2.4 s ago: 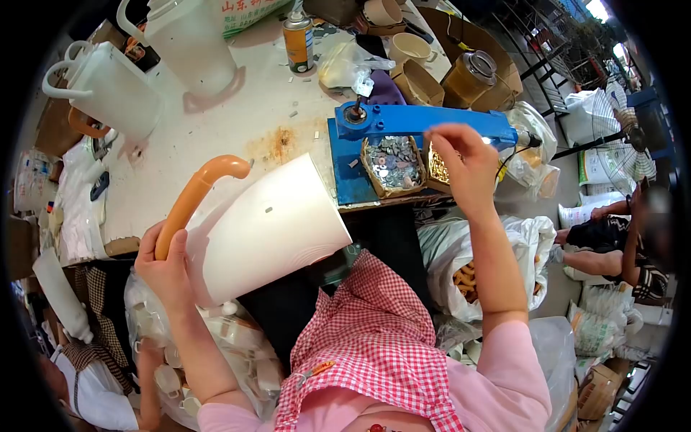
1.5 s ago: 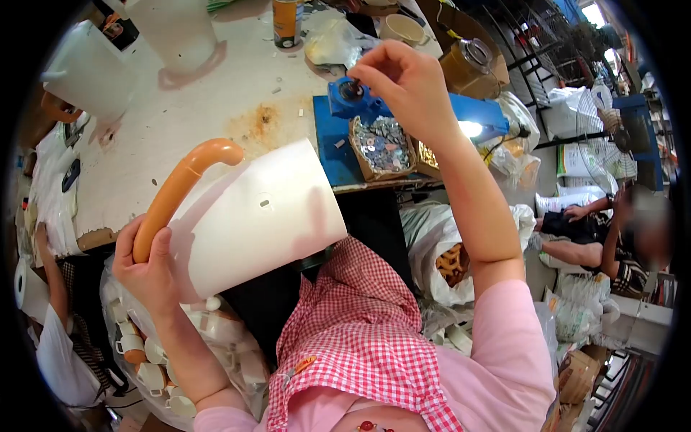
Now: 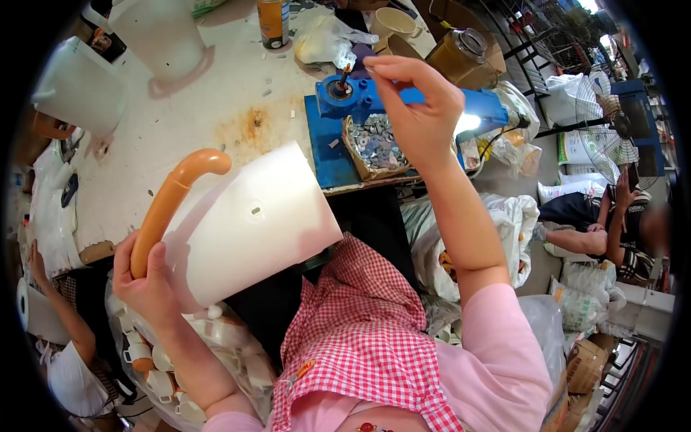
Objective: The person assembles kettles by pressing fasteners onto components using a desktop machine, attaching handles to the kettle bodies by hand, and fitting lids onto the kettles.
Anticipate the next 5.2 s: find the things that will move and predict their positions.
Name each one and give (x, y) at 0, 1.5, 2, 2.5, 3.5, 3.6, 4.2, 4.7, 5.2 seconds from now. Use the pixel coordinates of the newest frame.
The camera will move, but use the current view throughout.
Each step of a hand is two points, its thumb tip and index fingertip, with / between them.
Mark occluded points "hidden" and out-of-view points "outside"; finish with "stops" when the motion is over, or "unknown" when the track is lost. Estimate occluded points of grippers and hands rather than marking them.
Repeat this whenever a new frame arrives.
white kettle body with orange handle: (250, 227) (321, 91) (315, 107) (326, 127) (329, 128) (330, 128) (329, 126) (329, 123) (301, 132)
left hand: (157, 241)/(143, 234) (230, 40)/(202, 35) (293, 25)/(260, 25) (339, 40)/(318, 42) (354, 54)/(329, 47) (347, 51)/(324, 51) (357, 54)/(324, 51) (359, 60)/(326, 52) (357, 70)/(315, 59)
right hand: (378, 74)/(378, 69) (397, 87)/(374, 75) (388, 79)/(365, 85) (388, 76)/(365, 85) (384, 75)/(364, 80) (382, 75)/(365, 82) (378, 76)/(362, 86) (382, 76)/(363, 83) (384, 77)/(364, 80)

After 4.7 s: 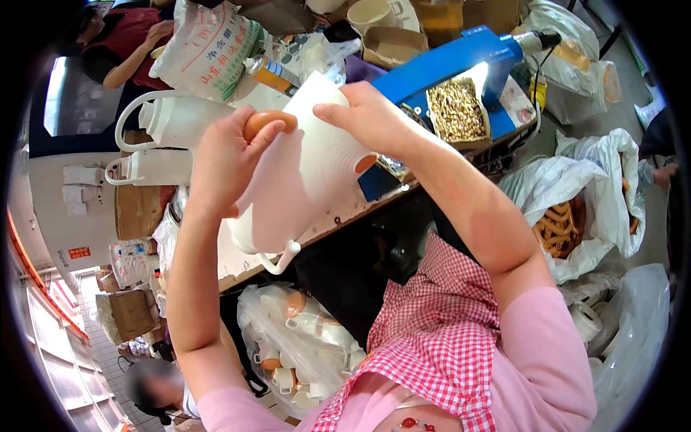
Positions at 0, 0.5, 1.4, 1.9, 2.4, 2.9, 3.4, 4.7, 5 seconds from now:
white kettle body with orange handle: (297, 173) (286, 186) (444, 295) (458, 270) (381, 308) (359, 312) (356, 311) (269, 336) (161, 270)
round white kettle lid: hidden hidden hidden hidden hidden hidden (424, 236) (303, 278) hidden
left hand: (279, 122)/(265, 126) (283, 130)/(265, 134) (362, 332)/(358, 306) (406, 303)/(404, 275) (401, 309)/(390, 277) (380, 314)/(370, 285) (366, 333)/(351, 307) (261, 336)/(246, 323) (198, 270)/(195, 267)
right hand: (317, 111)/(324, 116) (320, 109)/(318, 116) (582, 238)/(582, 240) (540, 327)/(555, 317) (511, 226)/(523, 198) (530, 204)/(542, 157) (446, 299)/(445, 221) (462, 134)/(429, 162) (430, 183)/(418, 202)

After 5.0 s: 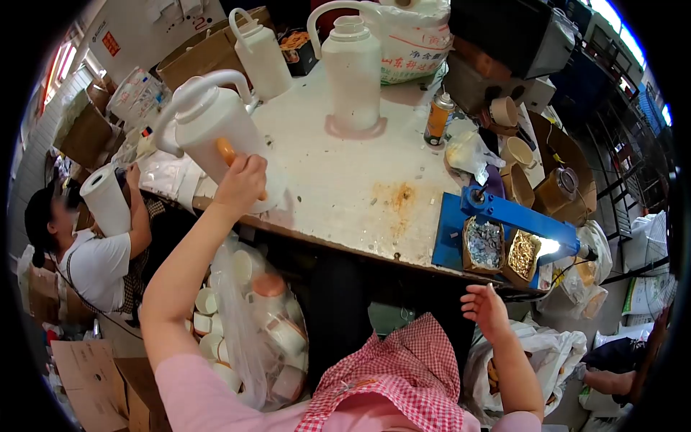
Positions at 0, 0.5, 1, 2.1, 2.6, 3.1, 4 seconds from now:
white kettle body with orange handle: (221, 135) (170, 208) stops
white kettle body: (353, 78) (353, 78) (325, 232) (390, 342) (395, 341) stops
left hand: (253, 177)/(252, 172) (335, 24)/outside (201, 173)/(206, 155) (357, 302)/(353, 288) stops
right hand: (490, 283)/(469, 289) (439, 293)/(427, 296) (426, 272)/(414, 264) (517, 253)/(520, 254) (519, 257)/(522, 253) (485, 185)/(487, 178) (498, 212)/(500, 206)

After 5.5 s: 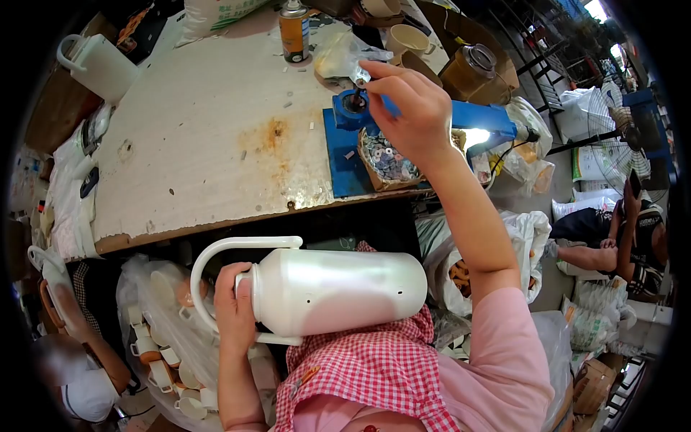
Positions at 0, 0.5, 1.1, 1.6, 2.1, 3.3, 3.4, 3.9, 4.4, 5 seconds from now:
white kettle body: (335, 292) (229, 217) (369, 105) (400, 108) (399, 112) (385, 102) (389, 103) (431, 118) (385, 130) (376, 138)
curved orange handle: hidden hidden hidden hidden hidden (488, 268) (497, 275) (512, 233) (455, 106) (434, 107)
left hand: (245, 282)/(246, 270) (108, 281)/(119, 267) (231, 101)/(244, 94) (275, 93)/(286, 91) (279, 98)/(286, 100) (345, 69)/(333, 56) (350, 71)/(340, 59) (385, 99)/(363, 64) (381, 101)/(353, 67) (377, 104)/(349, 75)
right hand: (373, 88)/(379, 91) (334, 158)/(356, 130) (474, 108)/(468, 100) (491, 109)/(483, 104) (481, 106)/(474, 104) (484, 283)/(488, 281) (490, 286)/(494, 284) (501, 248)/(506, 232) (383, 51)/(392, 73) (375, 55)/(390, 76)

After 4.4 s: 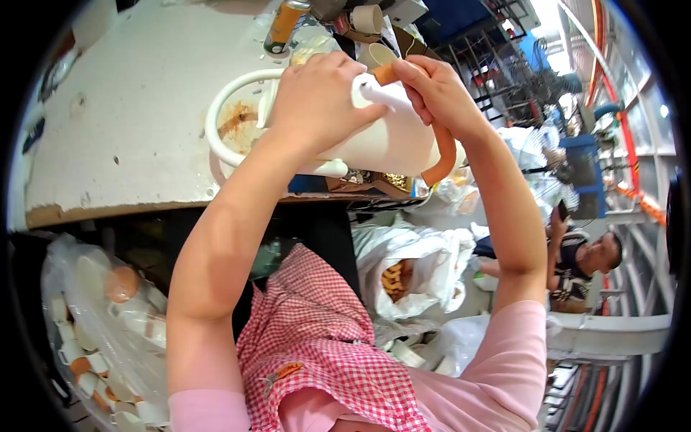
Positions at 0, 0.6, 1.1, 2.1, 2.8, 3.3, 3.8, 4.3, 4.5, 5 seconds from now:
white kettle body: (373, 132) (360, 137) (377, 132) (388, 128) (406, 129) (205, 185) (226, 207) stops
curved orange handle: (441, 124) (422, 121) (409, 83) (402, 75) (424, 47) (133, 89) (157, 146) (160, 153) (159, 156) (156, 158)
left hand: (378, 106)/(358, 70) (372, 107)/(351, 76) (370, 107)/(353, 73) (377, 109)/(367, 75) (412, 50)/(380, 36) (92, 127)/(88, 139) (128, 174)/(118, 175) (133, 182)/(119, 182) (133, 186)/(117, 186) (128, 194)/(114, 190)
right hand: (397, 65)/(393, 85) (385, 66)/(387, 87) (367, 77)/(385, 76) (390, 69)/(409, 62) (458, 161)/(451, 159) (389, 165)/(389, 163) (410, 122)/(406, 118) (369, 84)/(365, 81) (369, 83)/(367, 81) (381, 95)/(376, 93)

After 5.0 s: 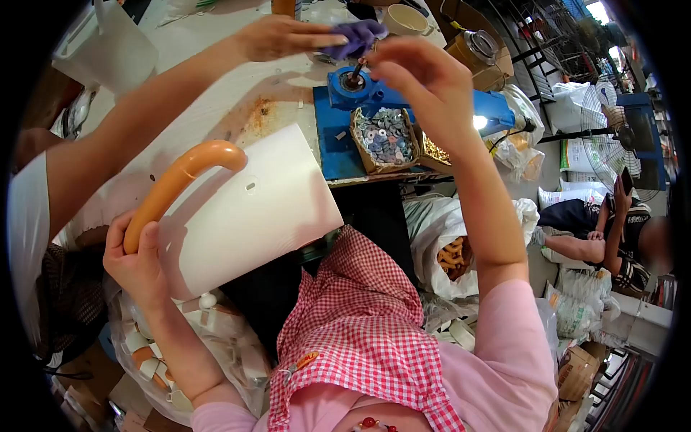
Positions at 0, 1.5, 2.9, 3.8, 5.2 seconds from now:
white kettle body: (250, 214) (245, 210) (337, 80) (346, 110) (374, 115)
curved orange handle: (173, 181) (168, 183) (278, 19) (323, 25) (288, 43)
left hand: (153, 221)/(142, 218) (151, 213)/(141, 213) (247, 37)/(219, 37) (370, 37)/(345, 35) (312, 47)/(306, 32)
right hand: (384, 68)/(380, 65) (375, 67)/(386, 74) (416, 99)/(393, 84) (416, 87)/(387, 85) (444, 141)/(449, 132)

